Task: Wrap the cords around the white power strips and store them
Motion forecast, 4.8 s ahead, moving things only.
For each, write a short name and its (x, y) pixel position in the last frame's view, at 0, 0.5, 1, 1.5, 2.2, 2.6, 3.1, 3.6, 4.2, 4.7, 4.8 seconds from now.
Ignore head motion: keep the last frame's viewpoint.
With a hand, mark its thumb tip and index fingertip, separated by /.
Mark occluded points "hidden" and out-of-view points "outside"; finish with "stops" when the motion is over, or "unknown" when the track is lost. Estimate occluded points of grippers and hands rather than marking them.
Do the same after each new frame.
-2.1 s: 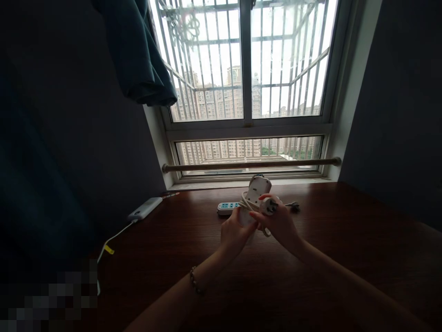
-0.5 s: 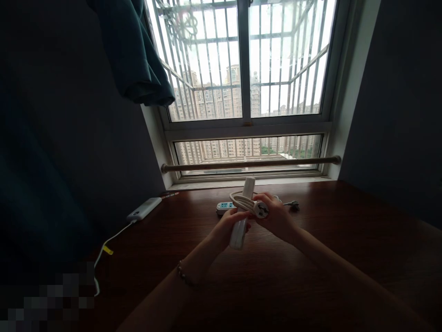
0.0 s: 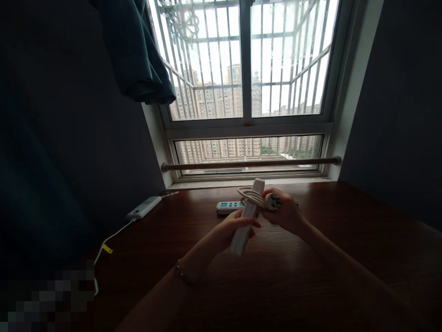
white power strip with coiled cord and plug: (247, 218) (249, 219) (240, 234) (234, 242) (234, 246) (235, 250) (229, 255) (260, 241) (256, 239) stops
left hand: (254, 219)/(256, 216) (256, 221)/(257, 219) (254, 231)/(257, 222) (248, 244)/(253, 227) (239, 235)/(260, 228) unknown
right hand: (264, 211)/(263, 200) (264, 210)/(265, 198) (253, 227)/(254, 212) (258, 221)/(260, 208) (261, 215)/(266, 208) (255, 226)/(252, 202) (267, 202)/(270, 200) (270, 197)/(272, 194) (292, 176)/(300, 180) (277, 203)/(275, 200) (272, 206)/(271, 205)

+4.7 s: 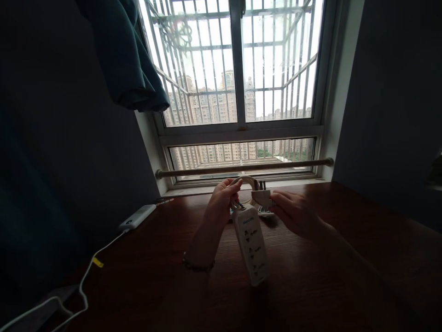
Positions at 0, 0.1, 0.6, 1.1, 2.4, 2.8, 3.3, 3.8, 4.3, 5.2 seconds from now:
white power strip with coiled cord and plug: (251, 244) (250, 247) (257, 239) (267, 250) (264, 263) (256, 270) (275, 250) (275, 220) (229, 208) (233, 229)
left hand: (246, 181)/(239, 187) (246, 181)/(240, 186) (262, 192)/(254, 190) (269, 203)/(265, 195) (250, 189)/(243, 190) (247, 181)/(239, 190) (258, 184)/(252, 190) (290, 216)/(260, 181) (237, 217)/(240, 195) (244, 240)/(246, 220)
right hand: (271, 207)/(269, 205) (267, 211)/(266, 209) (261, 201)/(274, 191) (271, 205)/(269, 172) (381, 149)/(372, 157) (371, 155)/(342, 148) (272, 200)/(281, 182) (299, 177)/(317, 174) (296, 204)/(303, 195) (319, 219)/(319, 213)

